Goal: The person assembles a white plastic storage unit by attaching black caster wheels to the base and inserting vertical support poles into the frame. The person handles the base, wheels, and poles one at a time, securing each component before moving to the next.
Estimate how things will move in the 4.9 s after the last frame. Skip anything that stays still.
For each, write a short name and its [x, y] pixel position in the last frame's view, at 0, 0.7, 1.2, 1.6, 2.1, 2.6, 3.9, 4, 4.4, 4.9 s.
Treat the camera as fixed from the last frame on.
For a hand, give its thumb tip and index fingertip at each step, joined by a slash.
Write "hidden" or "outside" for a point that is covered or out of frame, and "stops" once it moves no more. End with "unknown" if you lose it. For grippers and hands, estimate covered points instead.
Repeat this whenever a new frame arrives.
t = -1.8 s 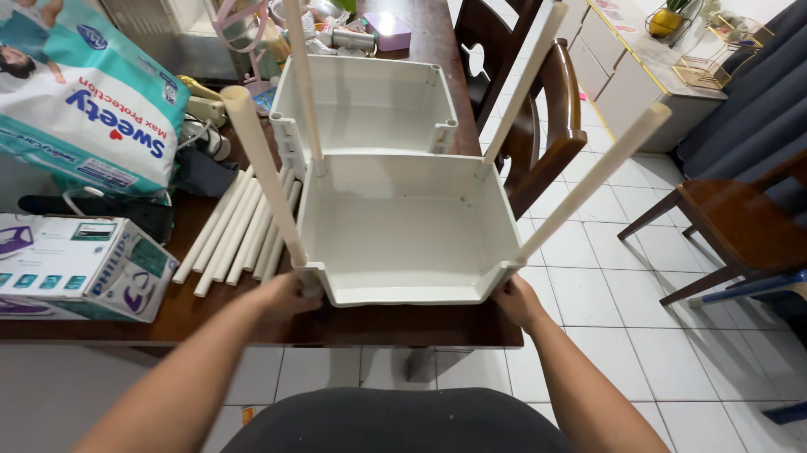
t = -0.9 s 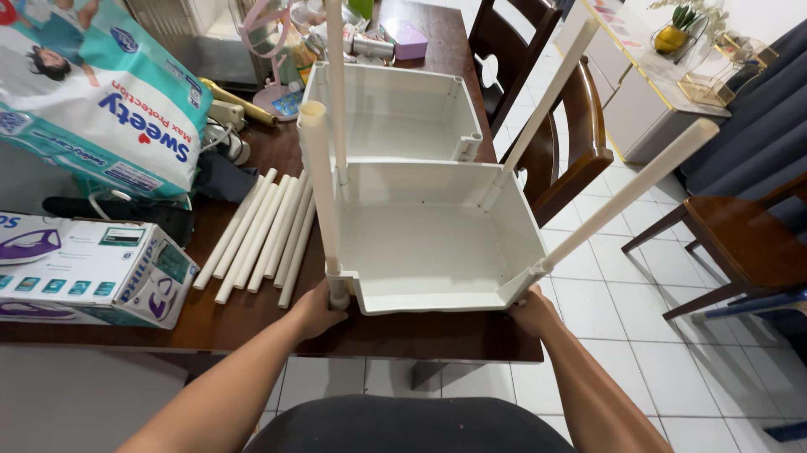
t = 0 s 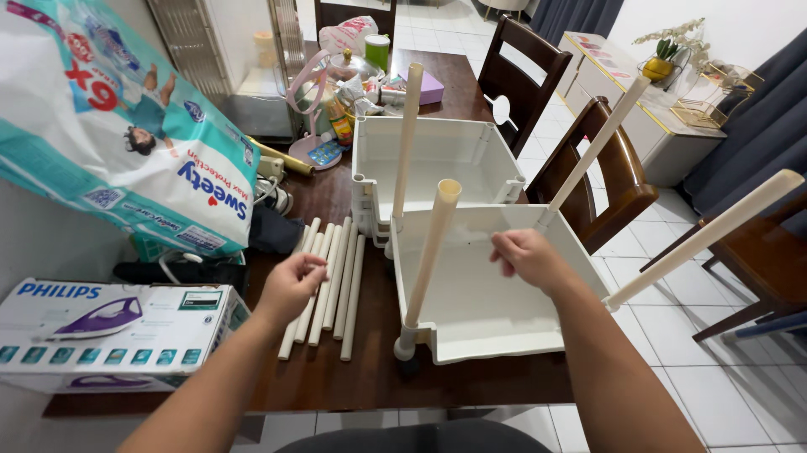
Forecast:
white plastic shelf tray: [436, 164] [436, 164] [432, 157] [446, 122] outside [592, 4] [597, 114] [594, 118] [589, 129] [583, 137]
left hand: [324, 272]/[326, 267] [352, 210]/[337, 191] [365, 202]/[349, 190] [364, 200]/[350, 188] [343, 100]/[337, 82] [396, 126]/[408, 101] [449, 200]/[438, 188] [448, 199]/[436, 186] [448, 209]/[434, 191] [460, 172]/[462, 131]
right hand: [492, 242]/[492, 258] [398, 184]/[396, 181] [360, 185]/[361, 180] [390, 102]/[396, 96] outside outside [492, 144]/[505, 140] [490, 149]/[504, 148] [489, 162]/[504, 161] [478, 180]/[488, 146]

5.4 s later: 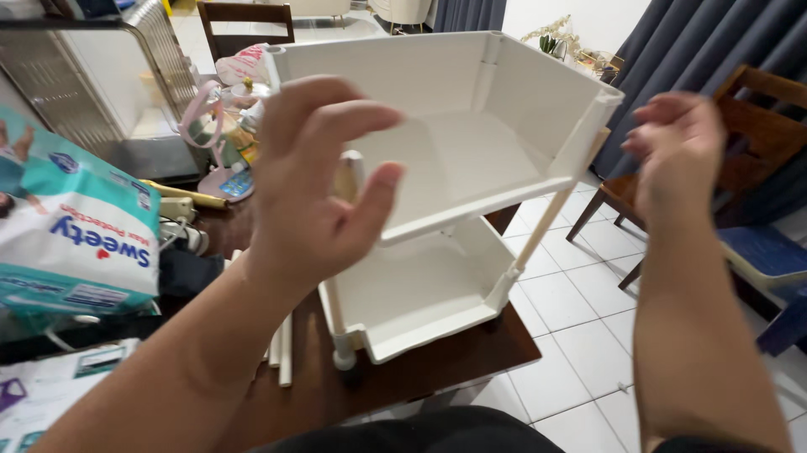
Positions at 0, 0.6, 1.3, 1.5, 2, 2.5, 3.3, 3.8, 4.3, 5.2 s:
white wheeled base tray with four poles: [416, 287] [535, 281] [523, 276] [516, 277] [522, 276] [519, 269] [501, 293] [427, 320] [409, 289] [429, 280]
white plastic shelf tray: [441, 136] [402, 158] [413, 151] [407, 149] [397, 158] [394, 152] [442, 154] [442, 154] [426, 144] [453, 150]
left hand: [397, 166]/[391, 125] [561, 143]/[567, 101] [559, 142]/[575, 104] [559, 141]/[572, 109] [552, 153]/[565, 118] [555, 154]/[567, 117] [411, 151]/[416, 95] [297, 238]/[304, 237] [300, 188]/[262, 149] [355, 197]/[348, 193]
right hand: [641, 135]/[651, 106] [544, 178]/[538, 170] [542, 175]/[543, 168] [539, 176]/[542, 170] [533, 182]/[574, 114] [535, 148]/[560, 119] [582, 150]/[615, 111] [365, 271]/[389, 186] [477, 223]/[467, 187] [458, 139]/[436, 92]

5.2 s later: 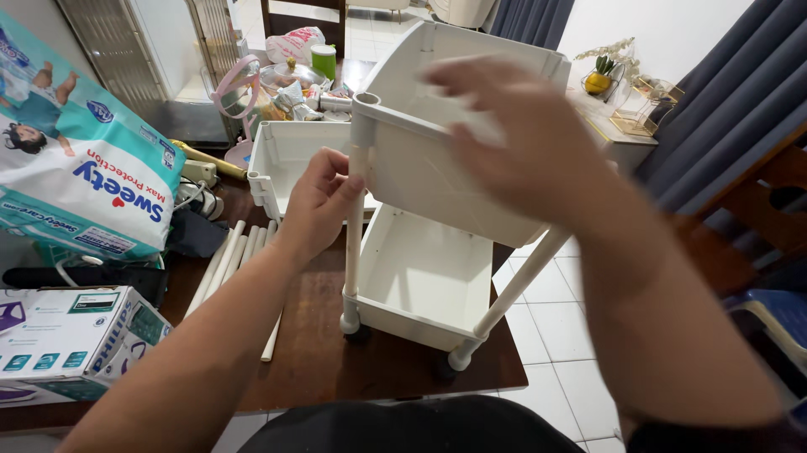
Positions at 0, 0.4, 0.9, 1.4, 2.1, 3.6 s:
white wheeled base tray with four poles: [426, 277] [423, 275] [419, 276] [418, 284] [434, 317] [397, 277]
white plastic shelf tray: [460, 141] [468, 132] [469, 125] [457, 137] [469, 159] [391, 136]
left hand: [360, 179]/[355, 174] [368, 180]/[359, 170] [382, 146]/[376, 110] [352, 133]/[359, 116] [317, 169]/[279, 131] [340, 213]/[310, 178]
right hand: [467, 129]/[449, 74] [378, 134]/[357, 106] [396, 144]/[388, 98] [518, 150]/[525, 151] [473, 186]/[458, 162] [567, 137]/[540, 138]

